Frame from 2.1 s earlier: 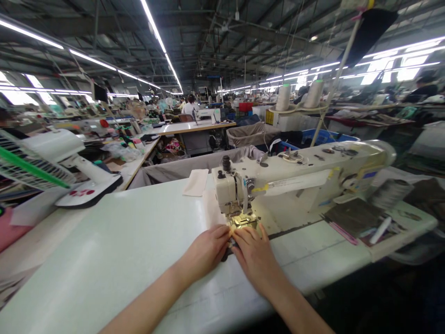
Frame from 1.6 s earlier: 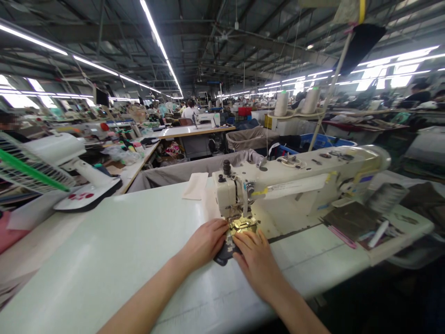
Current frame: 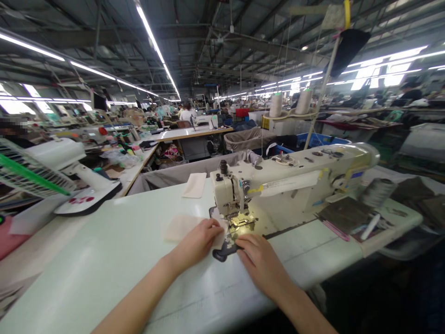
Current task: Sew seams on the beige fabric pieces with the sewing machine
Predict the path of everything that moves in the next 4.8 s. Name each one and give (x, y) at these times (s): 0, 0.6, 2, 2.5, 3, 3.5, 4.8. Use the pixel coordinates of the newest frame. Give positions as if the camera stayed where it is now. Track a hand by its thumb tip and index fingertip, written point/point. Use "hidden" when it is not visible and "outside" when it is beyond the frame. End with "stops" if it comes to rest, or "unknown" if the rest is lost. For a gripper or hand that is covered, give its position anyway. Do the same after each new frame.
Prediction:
beige fabric piece: (191, 228) (197, 261) (201, 254) (199, 233) (196, 228) (203, 233) (204, 254)
left hand: (214, 235)/(225, 236) (232, 249)/(233, 239) (234, 264)/(240, 258) (229, 236)/(232, 240) (228, 231)/(232, 231) (214, 229)/(223, 231) (232, 253)/(241, 239)
right hand: (241, 250)/(233, 246) (237, 254)/(231, 250) (242, 262)/(234, 253) (234, 241)/(228, 236) (237, 250)/(230, 241) (243, 244)/(236, 238) (256, 261)/(240, 264)

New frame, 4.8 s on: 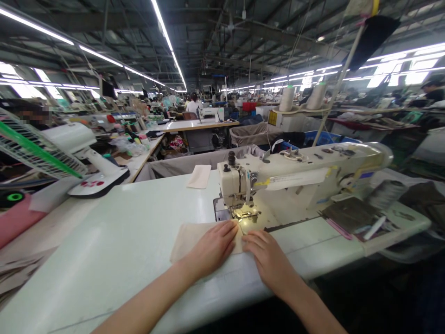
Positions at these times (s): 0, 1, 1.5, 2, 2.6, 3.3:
beige fabric piece: (207, 240) (203, 232) (204, 231) (203, 216) (202, 211) (233, 265)
left hand: (234, 241)/(242, 229) (230, 235)/(238, 227) (231, 243)/(238, 237) (230, 230)/(232, 233) (226, 224)/(234, 216) (232, 242)/(236, 240)
right hand: (256, 250)/(241, 252) (249, 241)/(234, 239) (248, 244)/(235, 240) (241, 229)/(230, 227) (244, 236)/(233, 230) (245, 241)/(236, 238)

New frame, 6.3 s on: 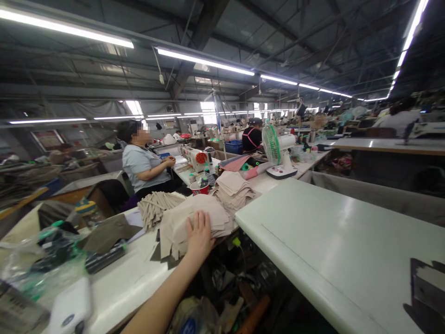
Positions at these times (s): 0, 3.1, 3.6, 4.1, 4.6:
left hand: (211, 237)/(208, 214) (329, 226)/(326, 221) unknown

